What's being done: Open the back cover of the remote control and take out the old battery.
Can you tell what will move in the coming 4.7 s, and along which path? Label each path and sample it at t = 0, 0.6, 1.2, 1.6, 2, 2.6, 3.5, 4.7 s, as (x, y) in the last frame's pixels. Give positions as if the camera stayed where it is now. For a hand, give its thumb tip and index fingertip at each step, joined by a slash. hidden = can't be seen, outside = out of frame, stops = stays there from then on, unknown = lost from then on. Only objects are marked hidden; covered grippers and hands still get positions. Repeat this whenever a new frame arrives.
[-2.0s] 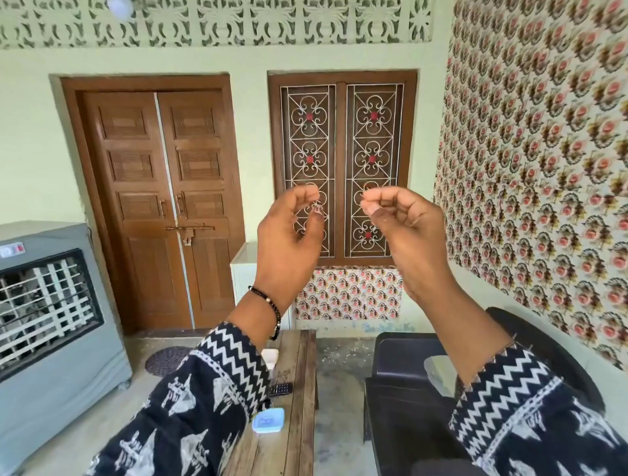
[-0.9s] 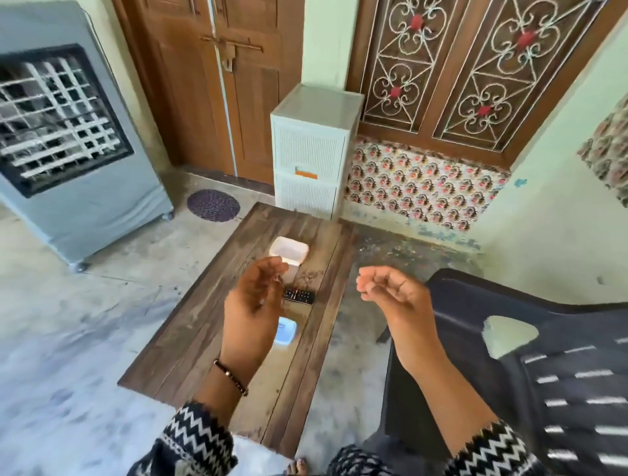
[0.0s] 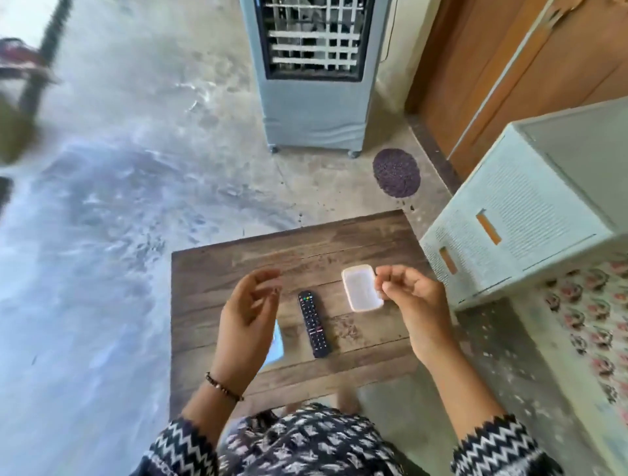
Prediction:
black remote control: (314, 324) (314, 324) (314, 321) (317, 336) (320, 346) (317, 344) stops
left hand: (276, 292)/(282, 274) (290, 323)/(296, 313) (314, 330)/(315, 319) (316, 343)/(326, 335) (319, 353)/(330, 350) (318, 350)/(326, 339) (316, 351)/(323, 344) (316, 352)/(323, 344)
right hand: (383, 286)/(376, 276) (338, 314)/(332, 308) (324, 334)/(319, 320) (322, 350)/(319, 336) (327, 365)/(323, 350) (328, 369)/(325, 361) (324, 369)/(323, 359) (328, 363)/(317, 353)

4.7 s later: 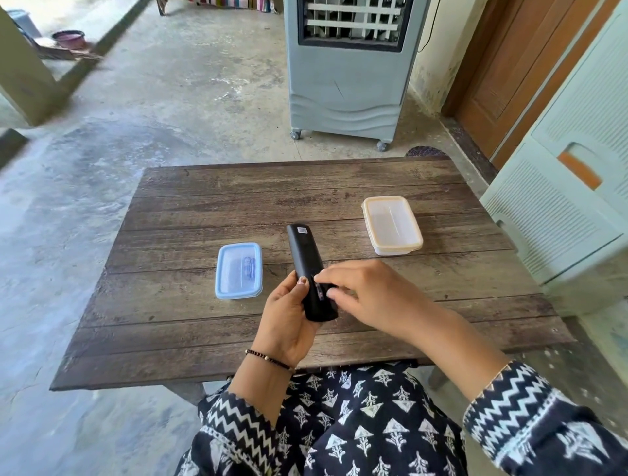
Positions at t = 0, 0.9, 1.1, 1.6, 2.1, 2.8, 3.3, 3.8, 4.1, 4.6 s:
black remote control: (310, 271) (310, 284) (313, 283) (315, 283) (315, 282) (308, 273) stops
black battery cover: (321, 291) (378, 295) (379, 295) hidden hidden hidden hidden hidden hidden hidden
left hand: (311, 280)/(324, 265) (311, 291)/(318, 276) (313, 291)/(320, 275) (317, 292)/(326, 274) (320, 293)/(326, 274) (310, 281)/(320, 268) (310, 281)/(320, 269) (316, 284)/(322, 272) (316, 285)/(322, 269) (309, 284)/(318, 269)
right hand: (328, 288)/(312, 272) (386, 296)/(392, 304) (377, 298)/(390, 301) (329, 307)/(328, 302) (320, 304)/(328, 301) (319, 297)/(318, 289) (320, 299)/(314, 282) (321, 301)/(326, 294) (323, 303)/(326, 294) (314, 310)/(315, 289)

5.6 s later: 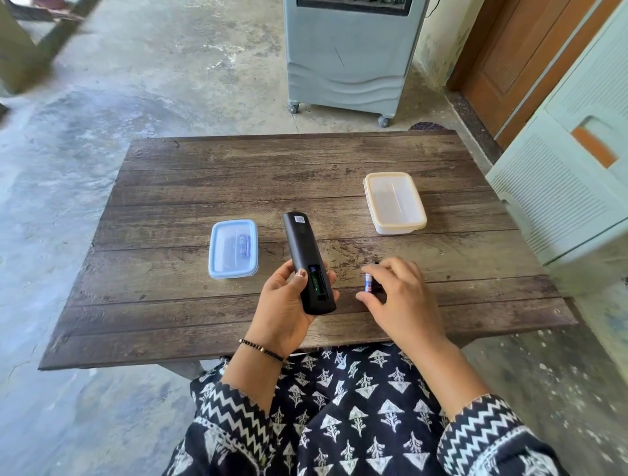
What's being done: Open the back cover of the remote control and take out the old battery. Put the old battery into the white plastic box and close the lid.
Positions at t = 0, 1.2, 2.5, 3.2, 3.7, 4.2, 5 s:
black remote control: (309, 263) (302, 255) (310, 258) (325, 263) (327, 260) (336, 251) (336, 251)
small blue battery: (368, 283) hidden hidden hidden (384, 281) stops
small blue battery: hidden (314, 278) (361, 273) (370, 269) (381, 278) stops
white plastic box: (394, 206) (394, 206) (394, 206) (394, 206) (394, 203) (386, 204) (383, 212)
left hand: (309, 271)/(318, 256) (306, 266)/(310, 247) (306, 271)/(308, 251) (325, 264)/(314, 241) (323, 263)/(308, 240) (376, 206)/(399, 221) (364, 196)/(391, 208)
right hand: (359, 296)/(366, 274) (342, 285)/(320, 268) (357, 275)/(362, 274) (373, 270)/(380, 272) (377, 230)/(388, 204) (400, 217)/(401, 210) (414, 235)/(413, 205)

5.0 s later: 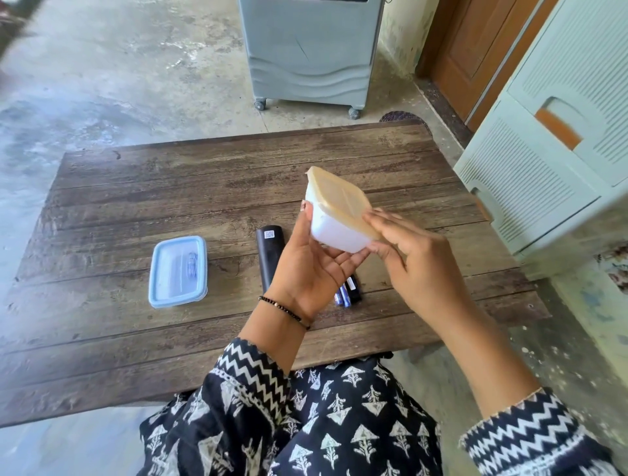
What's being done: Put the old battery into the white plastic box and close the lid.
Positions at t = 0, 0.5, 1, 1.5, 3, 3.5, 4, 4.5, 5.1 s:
small blue battery: (345, 295) (345, 295) (345, 295) (345, 295) (345, 295) (347, 293) (346, 214) (341, 227) (355, 227)
small blue battery: (339, 297) (339, 297) (339, 297) (339, 297) (339, 297) (339, 292) (332, 213) (332, 224) (323, 230)
white plastic box: (337, 220) (338, 228) (350, 234) (358, 231) (340, 217) stops
clear lid with orange rim: (344, 202) (345, 209) (357, 203) (367, 203) (422, 221) (422, 221) (422, 221) (422, 221) (407, 207)
left hand: (314, 203)/(348, 212) (314, 210)/(348, 220) (324, 218)/(352, 221) (335, 215)/(341, 222) (322, 245)/(316, 234) (339, 295)/(338, 250) (331, 222)/(328, 183) (332, 225)/(328, 189) (322, 236)/(315, 220)
right hand: (373, 242)/(369, 209) (377, 243)/(367, 216) (395, 227)/(382, 203) (399, 216)/(391, 197) (374, 282)/(368, 265) (345, 303)/(341, 273) (354, 217)/(344, 199) (346, 223)/(341, 198) (394, 226)/(402, 221)

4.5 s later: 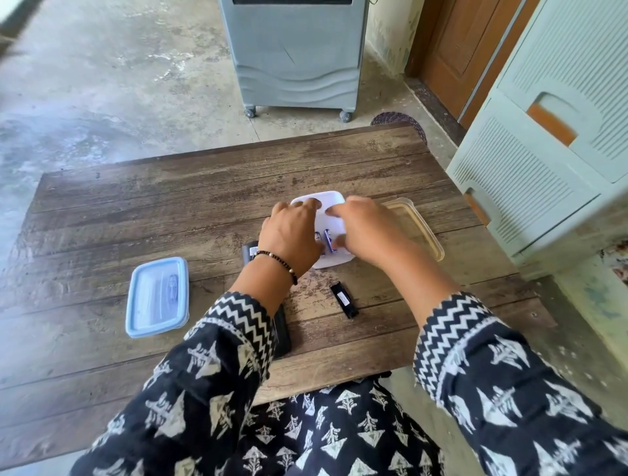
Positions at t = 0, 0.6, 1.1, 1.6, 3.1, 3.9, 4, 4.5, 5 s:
small blue battery: (329, 240) (343, 240) (355, 248) (354, 251) (359, 280) (375, 258) (371, 259) (382, 255) (400, 165)
small blue battery: (318, 238) (308, 246) (319, 255) (319, 266) (350, 285) (367, 260) (363, 260) (373, 255) (396, 163)
white plastic box: (325, 230) (327, 231) (338, 241) (337, 243) (345, 262) (351, 237) (345, 239) (374, 231) (407, 150)
clear lid with orange rim: (412, 229) (394, 219) (362, 226) (338, 239) (344, 260) (352, 236) (346, 237) (378, 227) (412, 143)
left hand: (320, 237)/(314, 200) (309, 250)/(302, 233) (322, 259)/(314, 239) (327, 250)/(314, 240) (319, 199)/(326, 249) (318, 191)/(352, 238) (307, 207)/(337, 252) (345, 199)/(351, 236) (385, 160)/(388, 157)
right hand: (334, 235)/(328, 209) (385, 236)/(394, 230) (394, 223)/(388, 214) (369, 226)/(369, 239) (363, 199)/(366, 235) (379, 206)/(368, 252) (375, 203)/(366, 254) (387, 224)/(385, 230) (425, 144)/(419, 146)

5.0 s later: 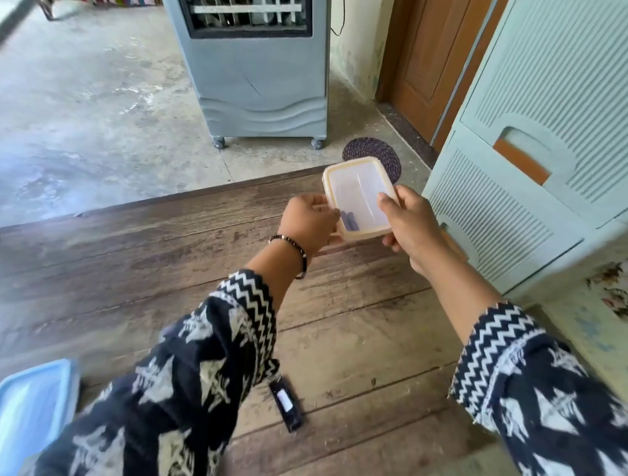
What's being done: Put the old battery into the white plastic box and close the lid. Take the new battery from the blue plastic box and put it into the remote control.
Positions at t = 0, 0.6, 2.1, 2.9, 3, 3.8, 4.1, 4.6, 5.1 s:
white plastic box: (361, 201) (359, 176) (325, 196) stops
clear lid with orange rim: (362, 197) (359, 167) (322, 186) stops
small pale blue plastic box: (34, 419) hidden (44, 417) (19, 453) (15, 454) (50, 452) (50, 450) (50, 445) (61, 440)
clear lid with blue rim: (29, 416) hidden (40, 414) (40, 442) (38, 442) (46, 449) (49, 446) (39, 442) outside
left hand: (336, 213)/(340, 210) (341, 180)/(341, 175) outside outside outside outside outside outside/(2, 403) outside
right hand: (382, 192)/(377, 194) (375, 162)/(375, 150) (64, 472)/(39, 438) outside/(55, 475) outside outside outside outside outside

